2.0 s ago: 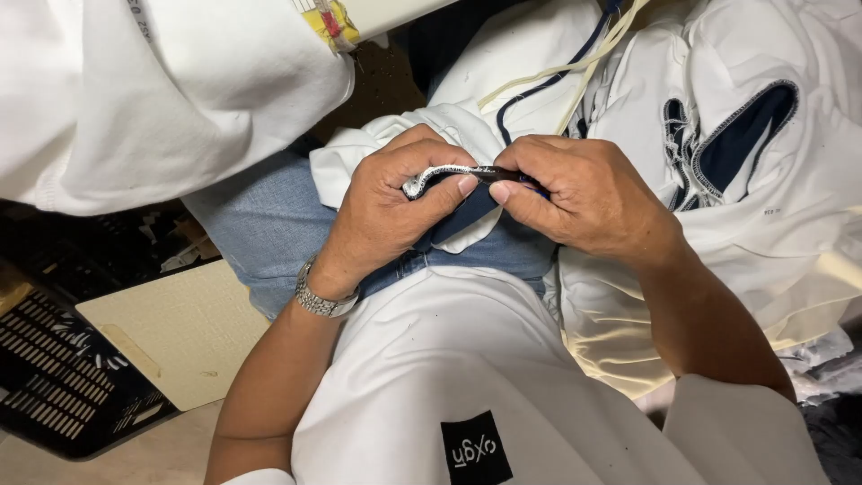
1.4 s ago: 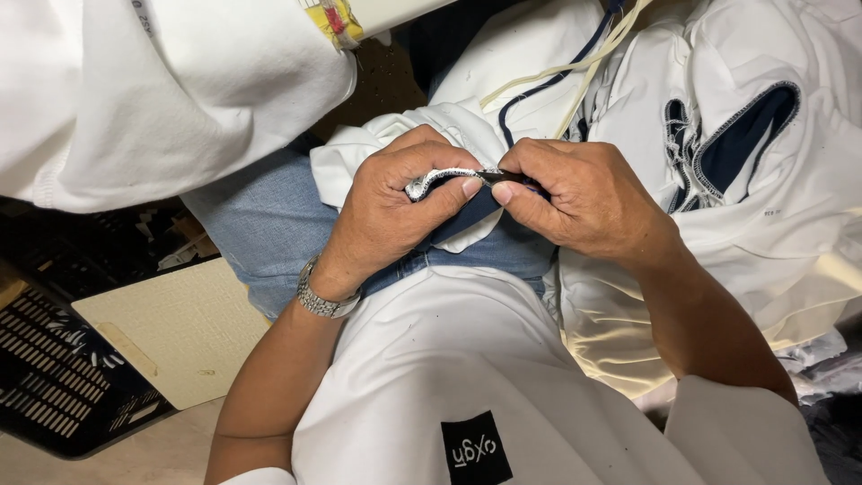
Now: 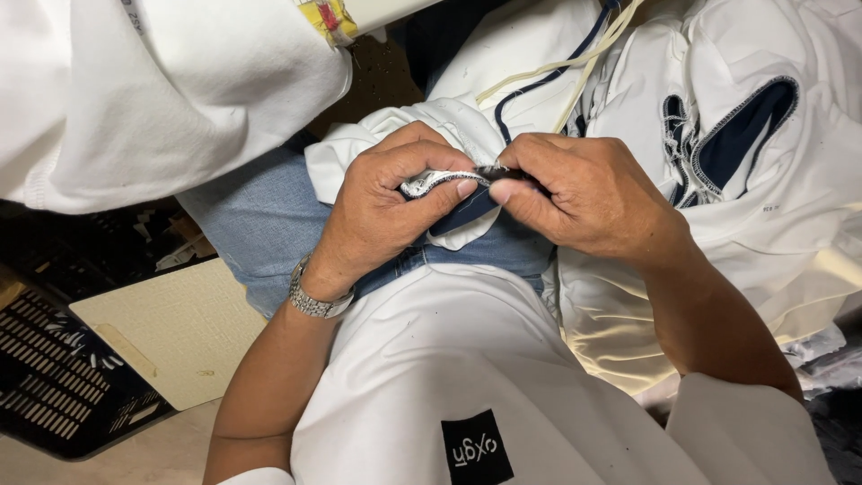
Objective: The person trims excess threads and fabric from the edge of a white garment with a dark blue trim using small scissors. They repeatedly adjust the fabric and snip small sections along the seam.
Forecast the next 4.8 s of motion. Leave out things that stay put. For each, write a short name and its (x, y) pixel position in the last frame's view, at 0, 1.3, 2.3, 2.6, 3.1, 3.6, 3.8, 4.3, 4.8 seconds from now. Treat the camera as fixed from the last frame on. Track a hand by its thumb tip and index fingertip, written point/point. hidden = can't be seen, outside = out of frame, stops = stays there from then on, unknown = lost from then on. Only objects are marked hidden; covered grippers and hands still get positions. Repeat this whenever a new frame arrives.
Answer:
right hand: (499, 188)/(518, 183) (494, 183)/(517, 181) (492, 190)/(512, 176) (492, 181)/(514, 186) (490, 174)/(513, 183) (486, 186)/(503, 176) (485, 184)/(509, 183) (484, 184)/(515, 186) (466, 198)/(474, 157)

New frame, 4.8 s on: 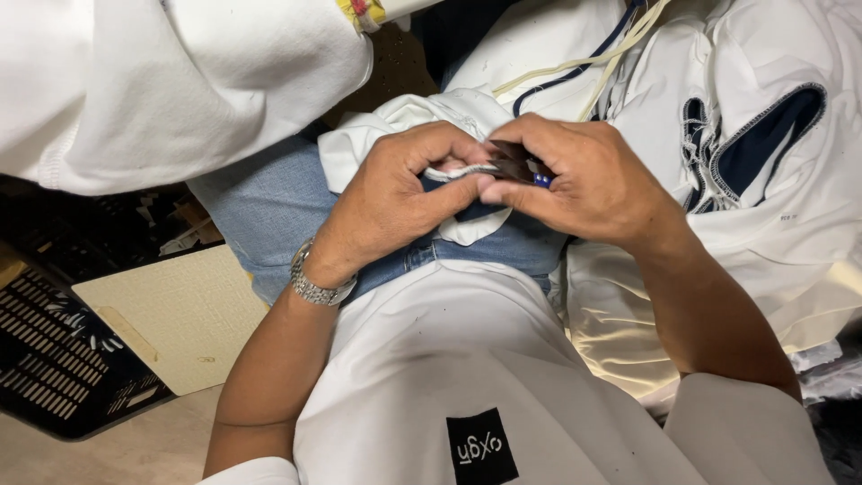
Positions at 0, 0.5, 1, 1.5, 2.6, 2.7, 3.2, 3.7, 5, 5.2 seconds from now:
small blue-handled thread snips: (520, 166) (551, 157) (539, 163) (529, 173) (528, 179) (527, 179) (525, 186) (519, 173) stops
left hand: (489, 180)/(486, 165) (468, 179)/(465, 148) (478, 168)/(485, 149) (484, 174)/(486, 163) (485, 178)/(489, 166) (485, 177)/(487, 167) (481, 180)/(484, 170) (479, 169)/(479, 162) (483, 168)/(487, 156) (484, 169)/(485, 155)
right hand: (482, 195)/(492, 152) (504, 166)/(510, 160) (499, 172)/(499, 137) (512, 188)/(515, 168) (512, 193)/(512, 181) (509, 190)/(508, 183) (508, 198)/(514, 186) (506, 180)/(513, 180) (502, 176)/(514, 177) (498, 177)/(510, 168)

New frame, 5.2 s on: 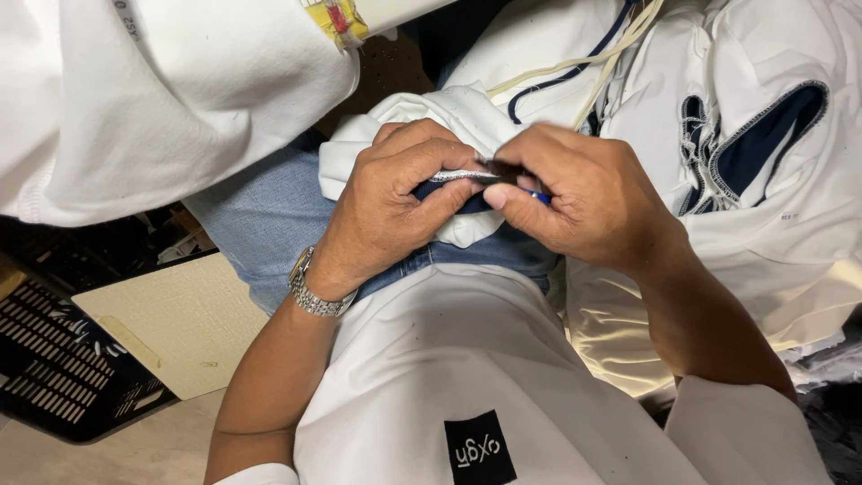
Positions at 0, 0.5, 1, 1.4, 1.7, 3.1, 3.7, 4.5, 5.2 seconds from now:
small blue-handled thread snips: (515, 179) (533, 183) (556, 148) (530, 183) (525, 184) (526, 188) (524, 186) (519, 187) (517, 189)
left hand: (476, 180)/(477, 165) (424, 184)/(409, 199) (478, 176)/(486, 158) (487, 185)/(494, 171) (486, 184)/(490, 172) (485, 187)/(482, 177) (487, 187)/(485, 180) (485, 188)/(489, 177) (485, 192)/(486, 184)
right hand: (491, 187)/(503, 178) (501, 163)/(500, 157) (533, 179)/(531, 111) (509, 190)/(521, 177) (509, 192)/(526, 193) (513, 200)/(515, 186) (517, 194)/(517, 179) (502, 196)/(507, 176) (508, 197)/(518, 190)

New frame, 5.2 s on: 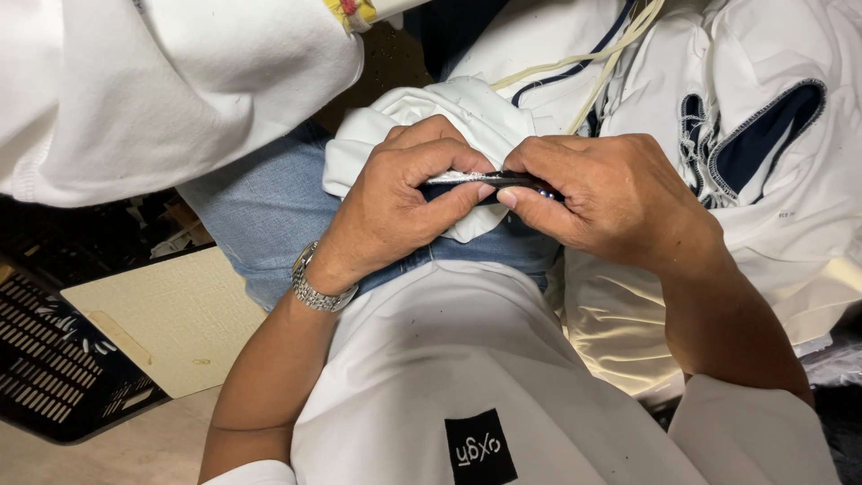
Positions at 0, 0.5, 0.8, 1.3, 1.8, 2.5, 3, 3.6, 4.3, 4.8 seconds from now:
small blue-handled thread snips: (520, 182) (519, 179) (522, 185) (520, 184) (592, 126) (563, 162) (536, 181) (531, 177) (526, 178) (523, 176)
left hand: (489, 184)/(489, 176) (486, 185)/(494, 167) (485, 187)/(496, 173) (484, 188)/(500, 174) (498, 171)/(494, 164) (481, 165)/(494, 154) (487, 171)/(494, 163) stops
right hand: (511, 190)/(521, 184) (507, 191)/(532, 187) (511, 199)/(536, 187) (509, 194)/(543, 185) (561, 128)/(562, 118) (543, 170)/(539, 138) (520, 185)/(534, 174) (521, 177)/(533, 174) (516, 178)/(529, 174) (512, 174)/(531, 177)

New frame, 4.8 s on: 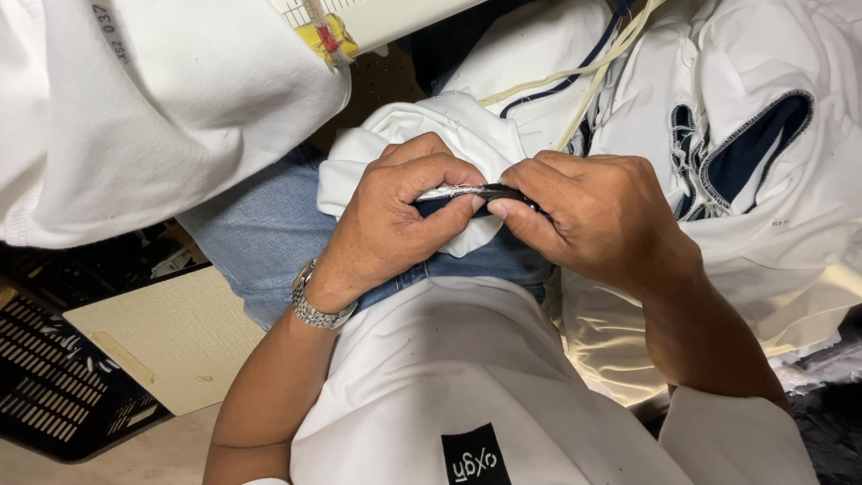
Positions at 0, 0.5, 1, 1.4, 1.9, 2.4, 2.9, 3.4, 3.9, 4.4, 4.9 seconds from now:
white garment with dark blue trim: (439, 168) (438, 171) (437, 173) (439, 171) (460, 177) (464, 184) (460, 177) (452, 184) (444, 174) (436, 168) (433, 169)
small blue-handled thread snips: (512, 195) (507, 196) (511, 198) (504, 190) (585, 122) (569, 143) (574, 162) (569, 129) (501, 216) (489, 200) (487, 200)
left hand: (476, 194)/(480, 189) (480, 199)/(481, 191) (480, 202)/(486, 191) (481, 197)/(486, 188) (403, 150)/(398, 146) (475, 188)/(489, 163) (443, 175)/(437, 165) (456, 175)/(458, 165) (443, 136)/(465, 130) (441, 142)/(466, 132) (443, 143)/(471, 131)
right hand: (501, 195)/(521, 196) (502, 194)/(527, 205) (495, 198)/(532, 200) (491, 191)/(522, 198) (536, 126)/(530, 118) (522, 146)/(513, 151) (516, 151)/(522, 141) (507, 144)/(515, 118) (487, 200)/(472, 196) (472, 175)/(464, 174) (467, 175)/(462, 181)

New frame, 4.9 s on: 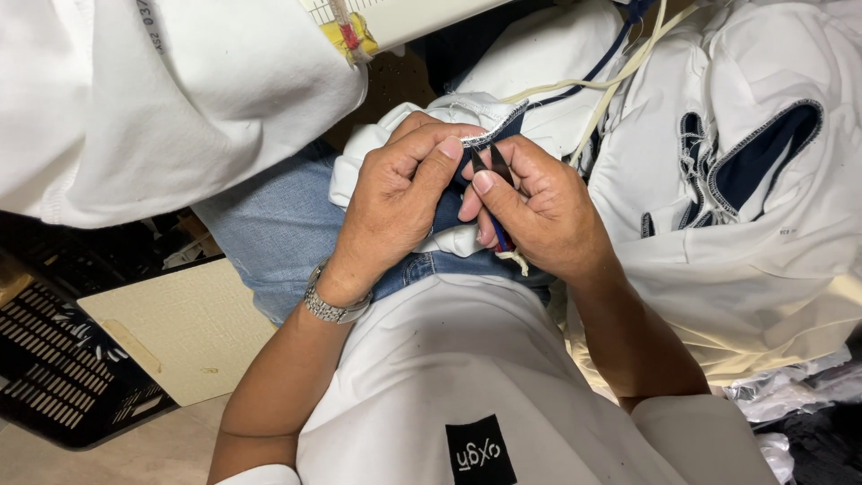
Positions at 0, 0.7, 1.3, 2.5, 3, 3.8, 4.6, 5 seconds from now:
small blue-handled thread snips: (496, 199) (490, 184) hidden (553, 132) (583, 155) (588, 152) (567, 210) (539, 159)
left hand: (455, 142)/(483, 131) (452, 141)/(480, 131) (470, 143)/(483, 130) (221, 333)/(247, 319) (462, 171)/(473, 173) (442, 141)/(466, 123) (475, 144)/(485, 131) (484, 153)/(495, 141)
right hand: (477, 174)/(472, 180) (476, 164)/(475, 176) (409, 370)/(422, 353) (510, 134)/(524, 141) (529, 149)/(539, 107) (554, 154)/(560, 159) (535, 232)/(522, 233) (490, 152)/(503, 138)

